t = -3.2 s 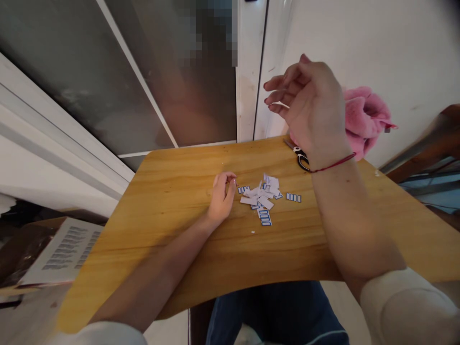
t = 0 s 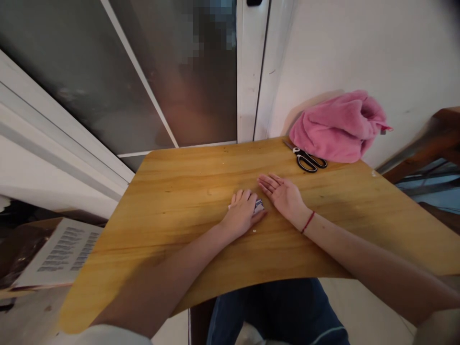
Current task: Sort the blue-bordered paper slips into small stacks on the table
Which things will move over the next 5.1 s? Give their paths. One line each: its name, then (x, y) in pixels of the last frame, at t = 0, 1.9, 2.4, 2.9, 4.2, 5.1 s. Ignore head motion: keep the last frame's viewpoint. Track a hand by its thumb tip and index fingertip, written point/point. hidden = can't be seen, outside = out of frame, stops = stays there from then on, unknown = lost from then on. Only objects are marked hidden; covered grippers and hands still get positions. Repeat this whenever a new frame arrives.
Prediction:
bunch of blue-bordered paper slips: (254, 205) (261, 208) (263, 210) (264, 209) (276, 190) (265, 205)
left hand: (266, 211)/(257, 205) (266, 203)/(269, 200) (263, 198)/(268, 191) (253, 200)/(264, 198) (247, 227)/(247, 217) (260, 196)/(255, 191)
right hand: (276, 180)/(272, 173) (251, 196)/(240, 192) (254, 194)/(248, 192) (257, 191)/(255, 190) (275, 180)/(269, 174) (259, 191)/(256, 186)

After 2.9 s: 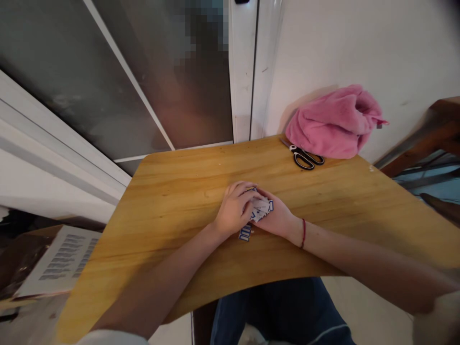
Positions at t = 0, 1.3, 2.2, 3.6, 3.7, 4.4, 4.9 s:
bunch of blue-bordered paper slips: (261, 209) (273, 190) (261, 205) (272, 197) (272, 197) stops
left hand: (250, 200)/(262, 199) (245, 228)/(245, 218) (256, 197)/(251, 192) (271, 229)/(283, 207) (272, 230)/(285, 208) (270, 229)/(282, 206) (270, 226)/(282, 205)
right hand: (254, 191)/(252, 191) (273, 179)/(266, 174) (256, 191)/(253, 187) (263, 185)/(263, 185) (264, 184)/(264, 186) stops

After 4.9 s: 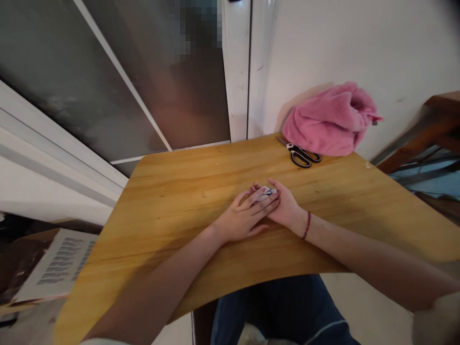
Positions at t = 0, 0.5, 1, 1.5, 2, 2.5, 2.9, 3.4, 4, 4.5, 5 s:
bunch of blue-bordered paper slips: (266, 196) (262, 196) (263, 195) (280, 161) (263, 96) (251, 111) (252, 106) (252, 107) (249, 109) (252, 107) (253, 106)
left hand: (268, 225)/(279, 204) (267, 225)/(280, 204) (267, 224)/(280, 206) (245, 197)/(243, 175) (226, 181)/(223, 173) (227, 181)/(224, 174) stops
right hand: (265, 182)/(258, 183) (262, 184)/(255, 184) (262, 184)/(254, 183) (274, 149)/(274, 150) (247, 66)/(250, 83) (236, 85)/(240, 99) (242, 80)/(243, 96) (241, 80)/(241, 95) (238, 85)/(237, 98) (243, 80)/(240, 94) (246, 77)/(242, 91)

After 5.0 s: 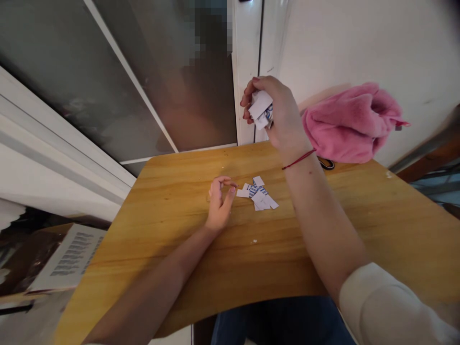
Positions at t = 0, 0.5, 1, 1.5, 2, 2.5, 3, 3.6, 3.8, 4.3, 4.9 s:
bunch of blue-bordered paper slips: (262, 109) (264, 108) (264, 105) (265, 102) (265, 102) (264, 103) (258, 194) (258, 194) (257, 194) (250, 200) (253, 208)
right hand: (254, 80)/(250, 95) (256, 75)/(253, 91) (257, 76)/(253, 91) (255, 74)/(251, 89) (256, 76)/(251, 88) (257, 76)/(252, 86) (260, 71)/(254, 83) (292, 97)/(283, 106) (275, 167)/(274, 164) (248, 188)/(243, 179) (258, 177)/(253, 175)

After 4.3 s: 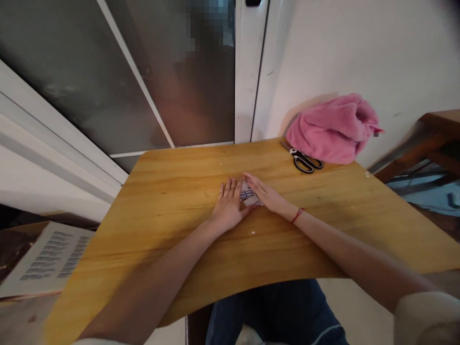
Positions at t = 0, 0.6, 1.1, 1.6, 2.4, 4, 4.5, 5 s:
bunch of blue-bordered paper slips: (249, 195) (251, 203) (250, 205) (251, 206) (250, 211) hidden (258, 225) (252, 203)
left hand: (255, 205)/(243, 180) (259, 210)/(249, 185) (258, 209)/(250, 196) (262, 210)/(255, 202) (263, 213)/(253, 211) (268, 218)/(251, 225) (267, 214)/(262, 217) (269, 235)/(276, 222)
right hand: (248, 183)/(242, 175) (257, 174)/(252, 172) (276, 167)/(269, 168) (274, 169)/(267, 169) (270, 173)/(267, 170) (250, 190)/(247, 191) (246, 204)/(241, 206) unknown

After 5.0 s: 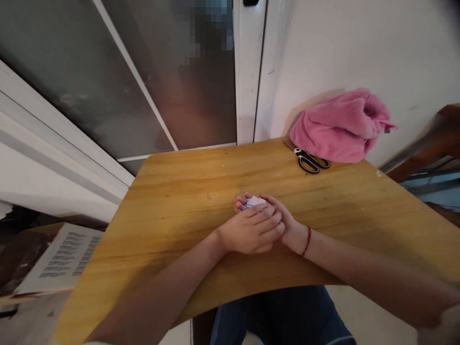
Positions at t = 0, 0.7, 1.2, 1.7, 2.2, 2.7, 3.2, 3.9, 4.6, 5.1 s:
bunch of blue-bordered paper slips: (254, 205) (268, 192) (266, 191) (265, 190) (278, 184) (302, 123) (292, 101) (292, 107) (305, 95) (266, 200)
left hand: (273, 239)/(280, 225) (272, 226)/(281, 204) (270, 221)/(280, 200) (269, 220)/(279, 200) (270, 230)/(286, 216) (271, 235)/(276, 227) (267, 232)/(268, 230) (262, 227)/(266, 224) (262, 226)/(265, 226) (257, 218)/(263, 217)

